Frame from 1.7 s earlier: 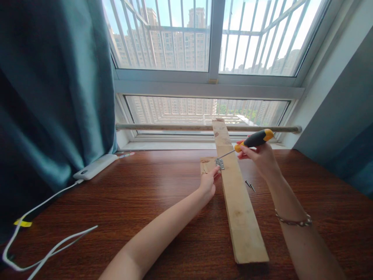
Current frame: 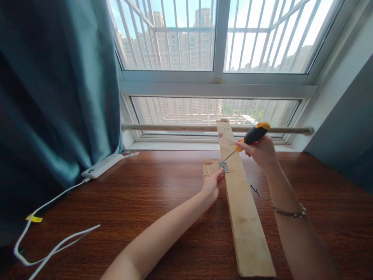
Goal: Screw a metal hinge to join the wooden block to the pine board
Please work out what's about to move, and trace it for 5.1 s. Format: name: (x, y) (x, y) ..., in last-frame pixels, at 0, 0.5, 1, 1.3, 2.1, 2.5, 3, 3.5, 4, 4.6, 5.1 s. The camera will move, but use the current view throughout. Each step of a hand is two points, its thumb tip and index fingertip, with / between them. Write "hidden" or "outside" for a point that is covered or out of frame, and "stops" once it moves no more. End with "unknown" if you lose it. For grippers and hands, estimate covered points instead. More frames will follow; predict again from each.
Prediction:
black and yellow screwdriver: (248, 140) (245, 143) (245, 144) (245, 142) (246, 143) (246, 140) (235, 143) (238, 150) (245, 143) (243, 141) (252, 163)
right hand: (236, 143)/(244, 141) (233, 142)/(241, 140) (236, 151)/(239, 148) (235, 143)/(243, 146) (233, 143)/(242, 150) (234, 145)/(239, 146) (224, 150)/(233, 146) (230, 159)/(229, 152) (234, 143)/(240, 153) (237, 145)/(233, 143) unknown

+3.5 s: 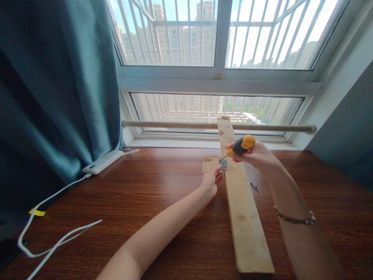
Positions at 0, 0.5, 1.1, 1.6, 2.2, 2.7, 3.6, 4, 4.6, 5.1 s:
black and yellow screwdriver: (238, 148) (246, 141) (244, 138) (252, 161) (258, 177) (256, 178) (235, 161) (229, 166) (239, 158) (266, 153)
dark screw: (253, 186) (253, 186) (253, 186) (253, 186) (253, 186) (255, 187) (228, 171) stops
right hand: (230, 156)/(229, 149) (235, 140)/(241, 151) (238, 143)/(234, 141) unknown

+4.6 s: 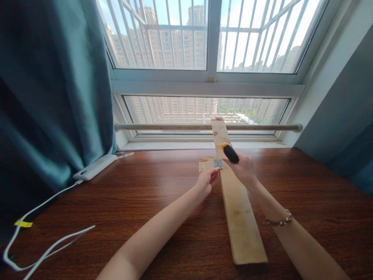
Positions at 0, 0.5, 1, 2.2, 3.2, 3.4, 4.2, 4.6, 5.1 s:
black and yellow screwdriver: (233, 156) (256, 150) (256, 152) (254, 149) (256, 154) (255, 152) (255, 149) (275, 146) (246, 171)
right hand: (225, 158)/(231, 161) (245, 147)/(247, 149) (245, 147)/(248, 149) (240, 157)/(242, 153) (238, 159)/(236, 157) (236, 153)/(236, 153) (241, 153)/(241, 149) (261, 148)/(261, 149) (245, 179)/(248, 176)

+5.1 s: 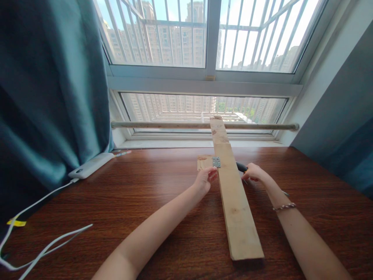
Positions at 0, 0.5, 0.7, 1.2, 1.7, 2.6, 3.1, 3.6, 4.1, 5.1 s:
black and yellow screwdriver: (244, 170) (247, 157) (249, 150) (224, 162) (223, 162) (218, 166) (221, 163) (270, 145) (253, 150) (251, 151)
dark screw: (244, 180) (243, 165) (242, 158) (218, 168) (217, 168) hidden hidden (215, 165) stops
left hand: (216, 169)/(213, 167) (216, 169)/(213, 168) (215, 170)/(213, 168) (216, 170)/(214, 168) (216, 170)/(214, 168) (215, 168)/(213, 164) (214, 169)/(212, 169) (214, 169)/(212, 169) (211, 165)/(211, 166) (210, 163)/(211, 163)

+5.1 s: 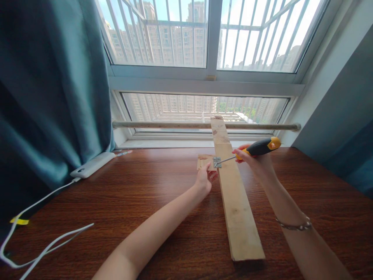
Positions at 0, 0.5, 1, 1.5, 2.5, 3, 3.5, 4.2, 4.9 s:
right hand: (236, 151)/(238, 150) (237, 152)/(239, 149) (236, 152)/(238, 150) (237, 149)/(241, 149) (237, 150)/(240, 150) (238, 156)/(237, 150) (236, 150)/(239, 154) (235, 154)/(235, 152) (238, 149)/(243, 156)

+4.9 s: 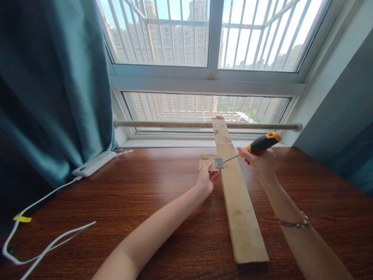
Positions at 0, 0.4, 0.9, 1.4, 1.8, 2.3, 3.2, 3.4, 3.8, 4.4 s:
black and yellow screwdriver: (255, 146) (252, 149) (251, 148) (253, 148) (251, 153) (247, 151) (257, 149) (254, 150) (254, 148) (257, 146)
right hand: (239, 149)/(244, 156) (236, 151)/(239, 154) (239, 156)/(239, 151) (239, 150)/(240, 147) (236, 151)/(239, 153) (237, 156)/(238, 153) (245, 145)/(250, 157) (242, 147)/(248, 158) (241, 150)/(245, 144) (242, 145)/(248, 151)

